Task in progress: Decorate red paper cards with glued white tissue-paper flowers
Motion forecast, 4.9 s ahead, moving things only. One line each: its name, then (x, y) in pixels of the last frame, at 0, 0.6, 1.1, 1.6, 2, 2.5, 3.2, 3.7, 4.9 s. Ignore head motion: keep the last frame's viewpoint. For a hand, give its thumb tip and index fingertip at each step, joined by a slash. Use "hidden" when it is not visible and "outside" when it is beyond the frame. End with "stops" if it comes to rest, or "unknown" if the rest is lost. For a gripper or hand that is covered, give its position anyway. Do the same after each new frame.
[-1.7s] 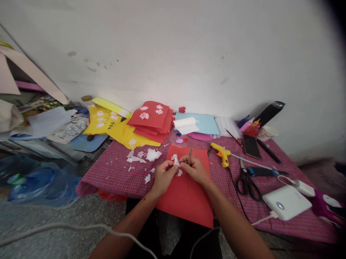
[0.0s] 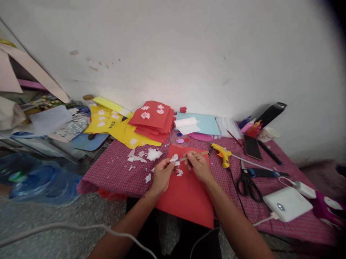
left hand: (175, 162)/(175, 161) (176, 165)/(177, 161) (179, 164)/(177, 164) (178, 164)/(177, 164) (180, 166)/(180, 166) (179, 165)/(181, 166) (180, 166)/(181, 167) (180, 167)/(181, 168) (175, 170)/(175, 171)
right hand: (189, 153)/(185, 158) (189, 152)/(186, 157) (190, 153)/(186, 158) (187, 158)/(184, 161) (184, 158)/(183, 162) (184, 159)/(186, 164) (184, 160)/(185, 164) stops

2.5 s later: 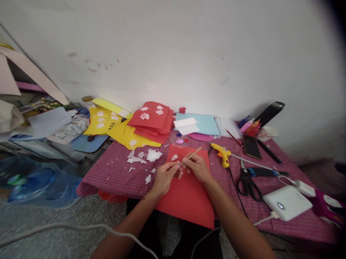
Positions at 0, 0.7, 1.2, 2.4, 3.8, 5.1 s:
white tissue-paper petal: (180, 164) (179, 165) (179, 164) (175, 165) (172, 166) (172, 166)
left hand: (179, 165)/(180, 166) (180, 167)/(181, 167) (180, 167)/(181, 168) (175, 170)/(175, 171) (149, 160)/(152, 156) (149, 157)/(157, 153)
right hand: (183, 159)/(185, 164) (183, 160)/(184, 164) (184, 160)/(182, 165) (185, 161)/(182, 164) (189, 154)/(185, 153) (187, 157)/(183, 159)

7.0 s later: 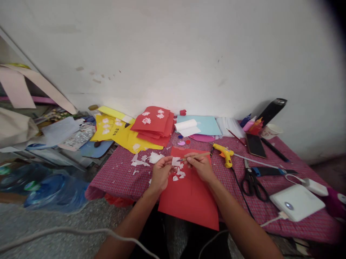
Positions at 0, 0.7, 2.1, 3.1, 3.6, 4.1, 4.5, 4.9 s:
white tissue-paper petal: (176, 161) (178, 164) (181, 166) (174, 167) (174, 167) (174, 167) (174, 167) hidden
white tissue-paper petal: hidden hidden hidden hidden hidden (153, 154) (155, 154) (173, 163)
left hand: (175, 164)/(173, 158) (178, 164)/(176, 163) (180, 166)/(180, 167) (171, 171)/(174, 169) (150, 159)/(153, 157) (152, 156)/(153, 158) (154, 154)/(153, 155) (175, 163)/(171, 161)
right hand: (188, 158)/(185, 158) (185, 160)/(183, 163) (184, 161)/(185, 167) (191, 155)/(189, 156) (191, 155)/(189, 157) (190, 156)/(189, 157) (190, 157)/(188, 157) (187, 160)/(185, 159)

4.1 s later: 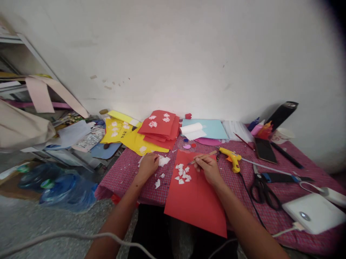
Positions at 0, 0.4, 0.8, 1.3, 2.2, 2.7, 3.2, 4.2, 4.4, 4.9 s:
thin wooden stick tool: (204, 158) (204, 159) (201, 160) (199, 160) (199, 160) (198, 161) (199, 161) (197, 165) (196, 165) (200, 159)
white tissue-paper petal: (159, 157) (161, 156) (179, 166) (181, 167) (183, 168) (183, 167) (183, 167) (184, 173) stops
left hand: (158, 159)/(159, 161) (161, 156)/(160, 157) (181, 165)/(177, 164) (180, 167)/(179, 163) (182, 168)/(182, 166) (183, 169)/(183, 168) (183, 170)/(184, 170) (180, 174)/(182, 174) (177, 174)/(178, 175) (179, 175)/(182, 168)
right hand: (196, 159)/(195, 160) (196, 160)/(194, 160) (193, 163)/(190, 162) (192, 162)/(190, 162) (190, 164)/(188, 166) (190, 166)/(190, 166) (191, 166)/(190, 167) (190, 168)/(187, 173) (191, 167)/(187, 172) (198, 157)/(194, 159)

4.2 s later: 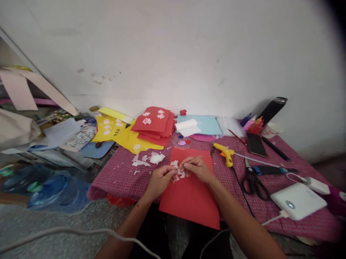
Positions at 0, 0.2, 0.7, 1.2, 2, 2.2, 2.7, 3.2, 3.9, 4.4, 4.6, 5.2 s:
white tissue-paper petal: hidden hidden hidden (156, 157) (157, 157) (169, 161) (175, 164) (176, 164) (177, 167) stops
left hand: (175, 171)/(177, 171) (171, 172)/(172, 172) (174, 172)/(177, 165) (151, 160)/(155, 158) (157, 159)/(156, 159) (169, 163)/(167, 163) (172, 166)/(172, 165) (173, 166)/(173, 165) (176, 172)/(177, 169) stops
right hand: (184, 165)/(182, 170) (185, 163)/(181, 169) (193, 154)/(188, 155) (190, 158)/(188, 158) (190, 159)/(189, 159) (189, 159)/(189, 159) (187, 160)/(186, 160) (185, 162)/(185, 162) (184, 161)/(184, 165) (183, 163)/(183, 165) (181, 164)/(182, 168) (182, 165)/(182, 168)

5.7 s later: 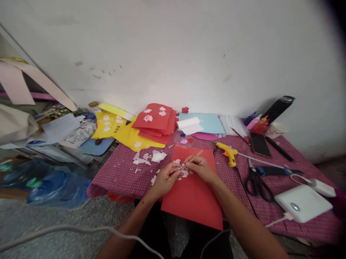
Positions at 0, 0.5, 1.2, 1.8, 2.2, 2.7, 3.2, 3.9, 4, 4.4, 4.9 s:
white tissue-paper petal: hidden hidden hidden hidden hidden (155, 156) (153, 154) (176, 162) (176, 162) (179, 165) (180, 164)
left hand: (181, 172)/(181, 168) (181, 173)/(181, 168) (178, 172)/(176, 172) (169, 172)/(175, 167) (161, 167)/(164, 166) (153, 160)/(158, 157) (151, 155)/(153, 156) (180, 166)/(178, 161) stops
right hand: (186, 164)/(185, 165) (186, 164)/(186, 167) (192, 159)/(190, 161) (193, 157)/(192, 159) (193, 157)/(192, 159) (192, 158)/(192, 159) (192, 158)/(191, 159) (191, 159)/(188, 158) (190, 159)/(188, 159) (190, 158)/(189, 159) (189, 161)/(187, 161)

